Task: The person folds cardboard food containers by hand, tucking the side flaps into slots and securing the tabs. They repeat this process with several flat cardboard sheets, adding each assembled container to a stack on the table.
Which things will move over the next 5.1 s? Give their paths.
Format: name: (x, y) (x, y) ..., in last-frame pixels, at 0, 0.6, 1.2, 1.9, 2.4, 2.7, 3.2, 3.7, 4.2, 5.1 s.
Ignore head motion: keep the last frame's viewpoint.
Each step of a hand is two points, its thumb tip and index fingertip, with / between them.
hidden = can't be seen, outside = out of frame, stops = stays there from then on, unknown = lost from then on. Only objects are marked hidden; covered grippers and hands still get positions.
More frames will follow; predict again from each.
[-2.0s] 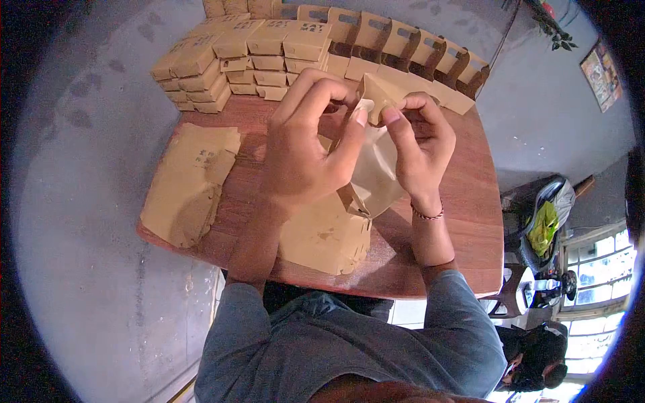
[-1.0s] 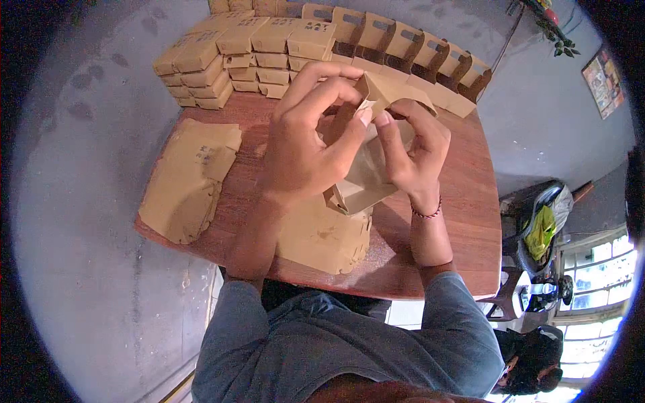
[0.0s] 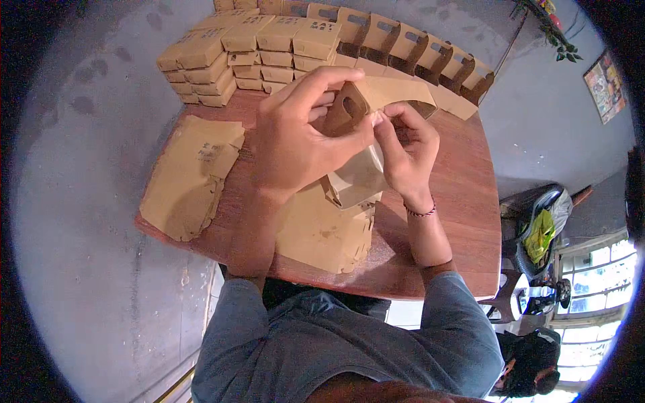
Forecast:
brown cardboard EAT ME food box: (368, 141) (360, 136) (384, 155) (421, 102) (394, 91) (386, 84) (378, 86) (363, 74) (332, 48) (359, 95)
left hand: (368, 118)/(358, 79) (355, 102)/(346, 61) (297, 98)/(301, 33) (362, 150)/(324, 38) (308, 105)/(286, 38) (325, 100)/(285, 27) (323, 84)/(279, 34) (330, 68)/(273, 34) (341, 66)/(329, 46) (267, 87)/(222, 44)
right hand: (373, 117)/(368, 120) (366, 138)/(360, 136) (430, 112)/(436, 73) (490, 100)/(497, 75) (430, 133)/(475, 82) (403, 151)/(451, 87) (393, 150)/(439, 88) (349, 164)/(411, 88) (335, 133)/(350, 89) (377, 97)/(378, 95)

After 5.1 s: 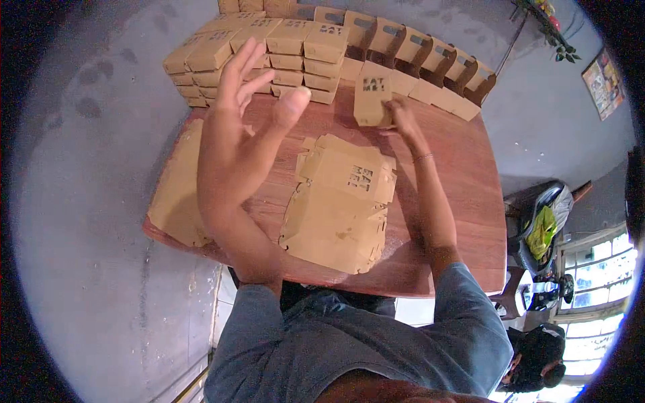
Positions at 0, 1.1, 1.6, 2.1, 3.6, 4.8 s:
brown cardboard EAT ME food box: (373, 99) (352, 90) stops
brown cardboard EAT ME box sheet: (340, 205) (340, 205) (340, 205) (343, 201) (385, 130) (393, 158)
left hand: (309, 93)/(250, 46) (297, 146)/(250, 58) (385, 220)/(379, 88) (352, 178)/(307, 65) (351, 73)/(341, 61) (404, 135)/(393, 111)
right hand: (387, 101)/(387, 98) (369, 85)/(384, 92) (322, 267)/(311, 238) (323, 262)/(309, 231) (467, 168)/(483, 114) (447, 118)/(452, 105)

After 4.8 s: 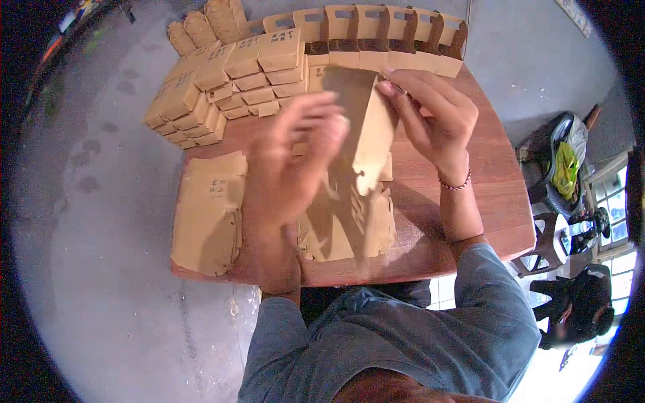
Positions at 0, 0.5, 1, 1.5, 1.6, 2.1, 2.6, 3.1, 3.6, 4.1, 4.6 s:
brown cardboard EAT ME box sheet: (361, 146) (355, 142) (357, 142) (360, 140) (364, 141) (373, 147) (320, 62) (336, 81) (376, 123) (376, 132) (364, 142)
left hand: (340, 126)/(330, 103) (342, 108)/(344, 108) (355, 122)/(352, 121) (360, 132)/(359, 129) (363, 136)/(362, 133) (368, 163)/(375, 155) (344, 107)/(285, 80) (308, 96)/(297, 81) (329, 118)/(341, 105) (331, 146)/(339, 139) (334, 138)/(327, 120)
right hand: (389, 88)/(388, 72) (375, 116)/(375, 94) (388, 135)/(378, 120) (392, 149)/(389, 126) (383, 141)/(383, 111) (394, 171)/(396, 148) (383, 120)/(410, 116) (357, 140)/(376, 140) (369, 123)/(365, 120) (364, 132)/(352, 126) (356, 126)/(356, 127)

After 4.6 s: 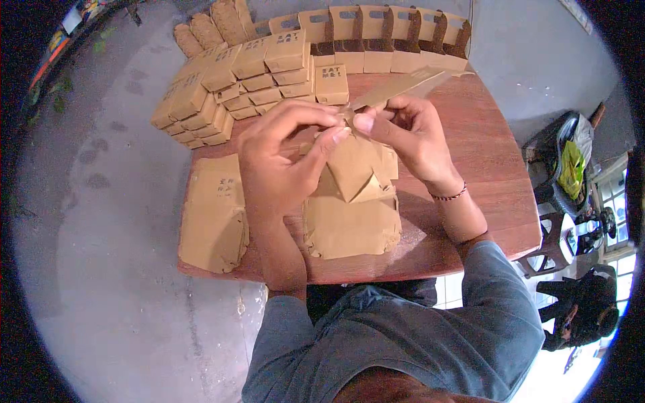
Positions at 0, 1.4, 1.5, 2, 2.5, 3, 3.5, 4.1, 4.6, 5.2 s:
brown cardboard EAT ME box sheet: (365, 136) (321, 113) (283, 100) (255, 77) (279, 61) (333, 82) (288, 72) (291, 68) (296, 68) (295, 63)
left hand: (338, 134)/(331, 116) (245, 113)/(229, 115) (208, 116)/(195, 118) (199, 117)/(196, 108) (232, 100)/(237, 86) (307, 96)/(308, 89) (316, 102)/(316, 87) (323, 105)/(319, 88) (331, 108)/(322, 86) (323, 114)/(288, 75)
right hand: (358, 122)/(359, 123) (373, 119)/(371, 109) (381, 113)/(378, 103) (335, 147)/(368, 50) (373, 110)/(378, 82) (365, 133)/(356, 110) (346, 141)/(337, 125) (343, 121)/(354, 108) (349, 121)/(354, 116) (338, 145)/(324, 102)

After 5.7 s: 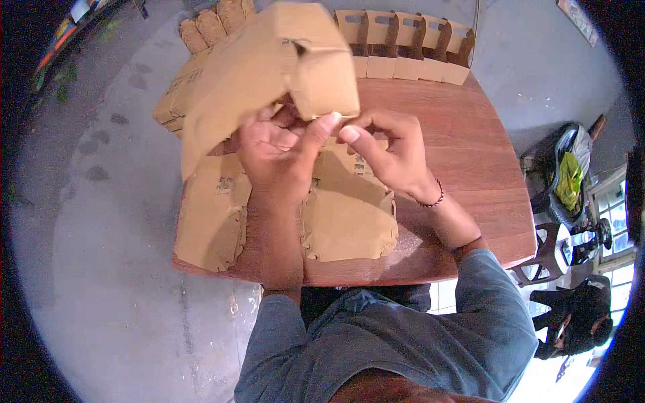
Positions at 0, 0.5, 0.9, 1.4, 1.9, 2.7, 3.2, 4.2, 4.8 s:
brown cardboard EAT ME box sheet: (282, 71) (290, 79) (303, 85) (326, 99) (339, 114) (354, 123) (345, 118) (340, 140) (331, 180)
left hand: (328, 111)/(281, 80) (351, 119)/(329, 88) (376, 127)/(342, 84) (328, 104)/(328, 96) (350, 106)/(342, 97) (356, 118)/(354, 119) (372, 132)/(364, 114) (278, 108)/(260, 84) (308, 110)/(297, 100)
right hand: (341, 136)/(349, 137) (363, 114)/(352, 133) (380, 113)/(369, 138) (373, 98)/(378, 107) (372, 105)/(372, 94) (381, 127)/(385, 117) (377, 140)/(403, 142) (381, 153)/(391, 149) (352, 164)/(356, 136)

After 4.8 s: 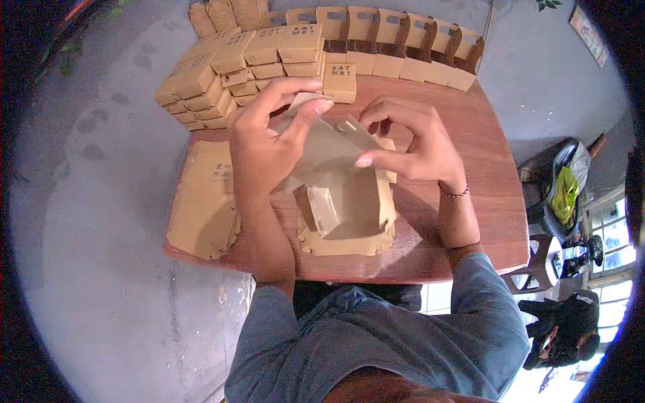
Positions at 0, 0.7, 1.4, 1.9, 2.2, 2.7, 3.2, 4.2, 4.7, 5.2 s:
brown cardboard EAT ME box sheet: (338, 171) (350, 153) (352, 153) (362, 160) (365, 159) (369, 155) (359, 155) (362, 161) (358, 132) (343, 143)
left hand: (321, 99)/(311, 88) (330, 119)/(322, 103) (340, 102)/(332, 84) (354, 110)/(354, 95) (362, 111)/(361, 100) (355, 119)/(346, 81) (354, 118)/(352, 81) (362, 118)/(357, 78) (261, 90)/(231, 63) (270, 85)/(275, 80)
right hand: (360, 157)/(366, 130) (376, 108)/(386, 111) (370, 106)/(378, 108) (377, 108)/(382, 111) (381, 110)/(386, 109) (370, 120)/(379, 122) (365, 136)/(376, 126) (366, 117)/(360, 98) (446, 74)/(424, 59) (412, 87)/(399, 69)

